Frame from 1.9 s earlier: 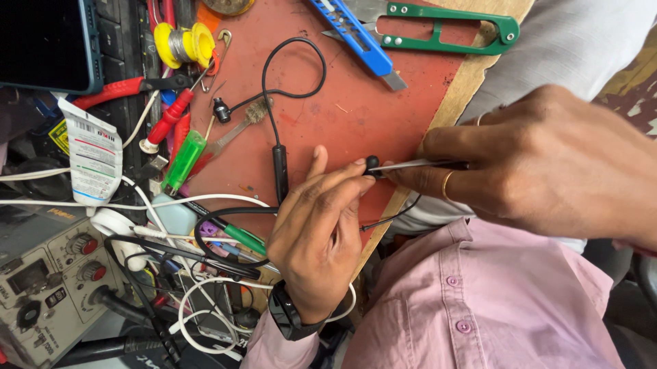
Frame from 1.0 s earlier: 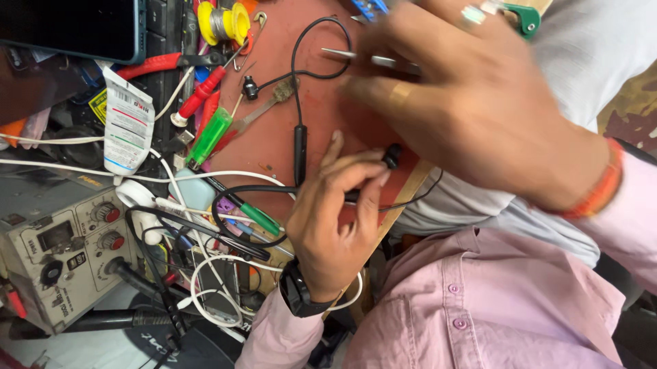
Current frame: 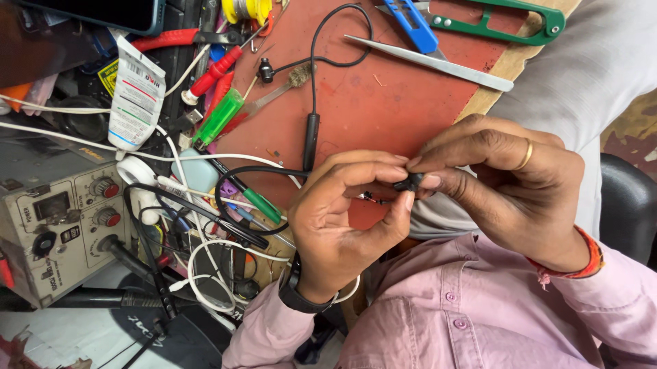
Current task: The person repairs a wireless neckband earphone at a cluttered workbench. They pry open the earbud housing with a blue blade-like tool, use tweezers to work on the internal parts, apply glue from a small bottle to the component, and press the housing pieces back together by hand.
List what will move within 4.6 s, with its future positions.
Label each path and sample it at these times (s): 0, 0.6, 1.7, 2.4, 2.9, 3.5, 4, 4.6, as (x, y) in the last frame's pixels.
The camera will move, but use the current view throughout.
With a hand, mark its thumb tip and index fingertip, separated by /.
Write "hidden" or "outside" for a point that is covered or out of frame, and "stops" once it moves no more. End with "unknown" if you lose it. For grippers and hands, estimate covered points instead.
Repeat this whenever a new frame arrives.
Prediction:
black earbud housing shell: (404, 184) (399, 193) (410, 187) (407, 179) (383, 176) (398, 177) stops
black earbud front cap with ear tip: (415, 179) (404, 189) (415, 186) (410, 170) (392, 175) (403, 174) (399, 162) (398, 170)
left hand: (409, 196)/(395, 173) (396, 188)/(386, 179) (402, 195)/(392, 177) (400, 193)/(387, 189) (385, 187)/(365, 172) (387, 188)/(381, 175) (395, 187)/(380, 166) (397, 186)/(377, 171)
right hand: (431, 174)/(430, 162) (417, 178)/(416, 166) (425, 176)/(414, 160) (435, 164)/(414, 148) (407, 185)/(408, 160) (421, 167)/(430, 158) (412, 162)/(423, 150) (405, 168)/(423, 168)

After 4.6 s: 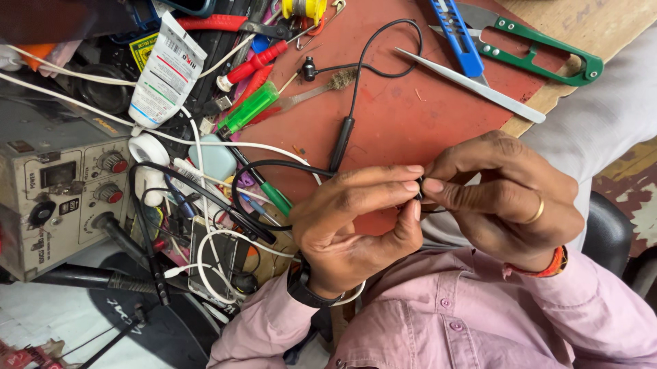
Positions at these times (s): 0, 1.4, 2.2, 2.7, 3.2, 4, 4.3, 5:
metal tweezers: (472, 85) (472, 85) (472, 85) (445, 67) (493, 133) (449, 172) (450, 172) (459, 173)
black earbud housing shell: (420, 191) (418, 203) (416, 164) (416, 144) (417, 144) (421, 155) stops
black earbud front cap with ear tip: (422, 182) (425, 202) (423, 165) (421, 149) (419, 135) (427, 146) stops
left hand: (419, 198)/(406, 181) (425, 214)/(361, 213) (402, 171)/(408, 141) (404, 142)/(415, 112) (413, 159)/(413, 143) (414, 171)/(413, 154) (413, 172)/(415, 154) (406, 178)/(416, 158)
right hand: (425, 182)/(446, 184) (434, 203)/(450, 197) (498, 119)/(511, 110) (460, 82)/(468, 59) (511, 139)/(522, 120) (498, 224)/(452, 175) (499, 229)/(452, 178) (494, 222)/(455, 176)

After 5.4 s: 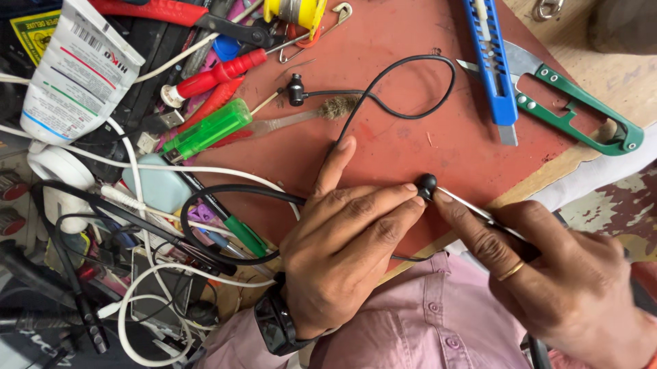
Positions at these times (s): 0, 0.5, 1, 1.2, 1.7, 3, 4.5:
metal tweezers: (480, 213) (478, 210) (446, 135) (473, 157) stops
black earbud housing shell: (423, 193) (423, 191) (429, 203) (437, 212) (444, 228) (428, 210) (400, 196)
black earbud front cap with ear tip: (427, 182) (428, 180) (440, 201) (447, 214) (454, 232) (466, 207) (434, 180)
left hand: (401, 218)/(416, 196) (402, 206)/(414, 196) (415, 224)/(425, 207) (419, 238)/(427, 229) (441, 241)/(431, 225) (416, 231)/(409, 203) (389, 204)/(391, 186)
right hand: (506, 239)/(449, 198) (509, 239)/(461, 206) (459, 149)/(452, 127) (458, 206)/(468, 192) (458, 222)/(481, 213) (492, 201)/(480, 194) (440, 179)/(436, 153)

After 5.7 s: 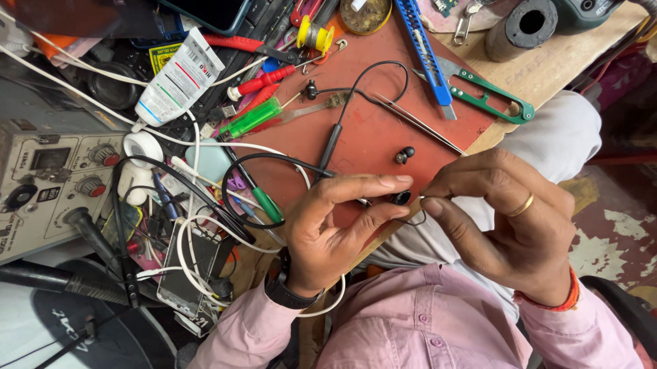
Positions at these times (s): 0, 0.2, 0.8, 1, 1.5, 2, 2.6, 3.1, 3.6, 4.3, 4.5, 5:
metal tweezers: (419, 124) (419, 124) (419, 124) (419, 124) (427, 129) (483, 142) (558, 224) (472, 136) (455, 145) (457, 148) (456, 144) (463, 142)
black earbud housing shell: (401, 197) (402, 198) (374, 175) (372, 172) (375, 169) (387, 174) (383, 177) hidden hidden hidden hidden hidden
black earbud front cap with ear tip: (404, 155) (404, 155) (404, 155) (404, 155) (404, 155) (404, 155) (404, 155) (408, 153) (417, 170) (423, 179) (420, 178) (416, 153)
tiny flat metal disc magnet: (422, 197) (414, 198) (399, 193) (396, 192) (385, 189) stops
left hand: (404, 210)/(381, 183) (402, 208)/(382, 183) (374, 188)/(359, 174) (370, 182)/(360, 169) (370, 179)/(359, 155) (377, 178)/(382, 158) (380, 180)/(374, 162) (387, 172)/(397, 153) (400, 178)/(404, 163) (413, 188)/(404, 171) (409, 185)/(401, 168) (378, 185)/(393, 152)
right hand: (428, 196)/(443, 187) (422, 195)/(437, 182) (408, 188)/(415, 170) (401, 205)/(390, 175) (450, 147)/(452, 132) (471, 150)/(492, 139) (546, 208)/(562, 188) (449, 160)/(436, 146) (432, 158)/(433, 156) (427, 169)/(433, 163) (427, 171)/(431, 162) (437, 160)/(428, 142)

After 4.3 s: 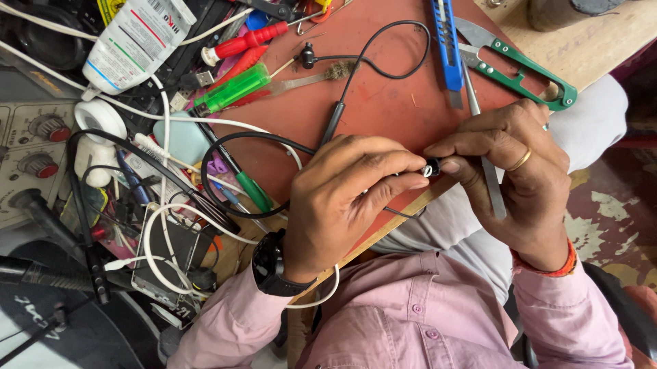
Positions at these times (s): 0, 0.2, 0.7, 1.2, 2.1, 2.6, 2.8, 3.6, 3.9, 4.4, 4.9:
metal tweezers: (480, 133) (480, 129) (488, 127) (529, 206) (507, 265) (535, 207) (537, 157) (502, 133) (455, 52) stops
black earbud housing shell: hidden hidden hidden (408, 177) (410, 193) (393, 178) (385, 172) (324, 175) (333, 173) (351, 179) (368, 189)
black earbud front cap with ear tip: (433, 166) (431, 165) (427, 135) stops
small round silver speaker driver: (427, 170) (426, 169) hidden hidden (403, 146) stops
left hand: (421, 177)/(414, 157) (417, 173)/(410, 154) (381, 171)/(401, 133) (410, 185)/(410, 145) (417, 196)/(410, 169) (390, 180)/(393, 153) (385, 170)/(388, 146) (327, 183)/(320, 161) (334, 182)/(327, 156) (354, 187)/(341, 164) (361, 197)/(359, 171)
right hand: (436, 153)/(445, 147) (436, 155)/(443, 147) (448, 143)/(442, 123) outside/(532, 188) (471, 242)/(485, 230) (526, 209)/(536, 207) (495, 149)/(517, 137) (500, 82)/(532, 68) (471, 68)/(499, 44) (412, 172)/(413, 159) (387, 184)/(391, 179)

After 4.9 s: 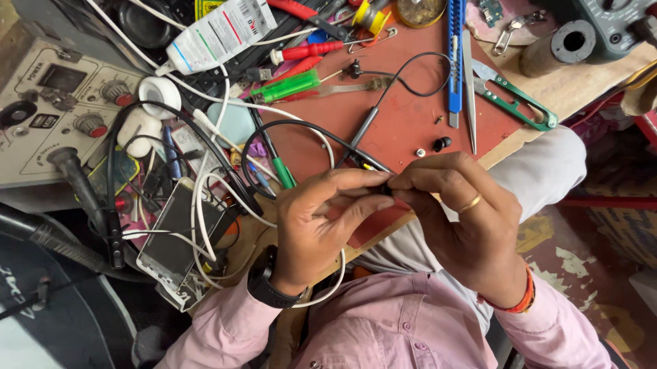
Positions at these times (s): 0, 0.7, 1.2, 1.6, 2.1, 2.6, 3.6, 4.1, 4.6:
black earbud housing shell: (386, 189) (439, 165) (459, 143) (449, 136) (420, 164) (415, 166) (428, 171) (435, 178) (439, 183)
black neckband earphone with wired earbud: (355, 70) (355, 70) (358, 65) (359, 62) (405, 164) (397, 166) (411, 170) (416, 179) (420, 184)
left hand: (377, 197)/(379, 174) (355, 149)/(360, 132) (327, 76)/(340, 57) (360, 67)/(361, 48) (403, 171)/(400, 148) (398, 174)/(402, 147) (405, 185)/(396, 148) (415, 193)/(401, 127) (419, 200)/(399, 133)
right hand: (403, 186)/(410, 178) (446, 173)/(454, 153) (460, 151)/(475, 132) (448, 141)/(461, 122) (422, 169)/(432, 150) (420, 171)/(429, 150) (430, 178)/(443, 154) (431, 192)/(445, 161) (439, 196)/(460, 158)

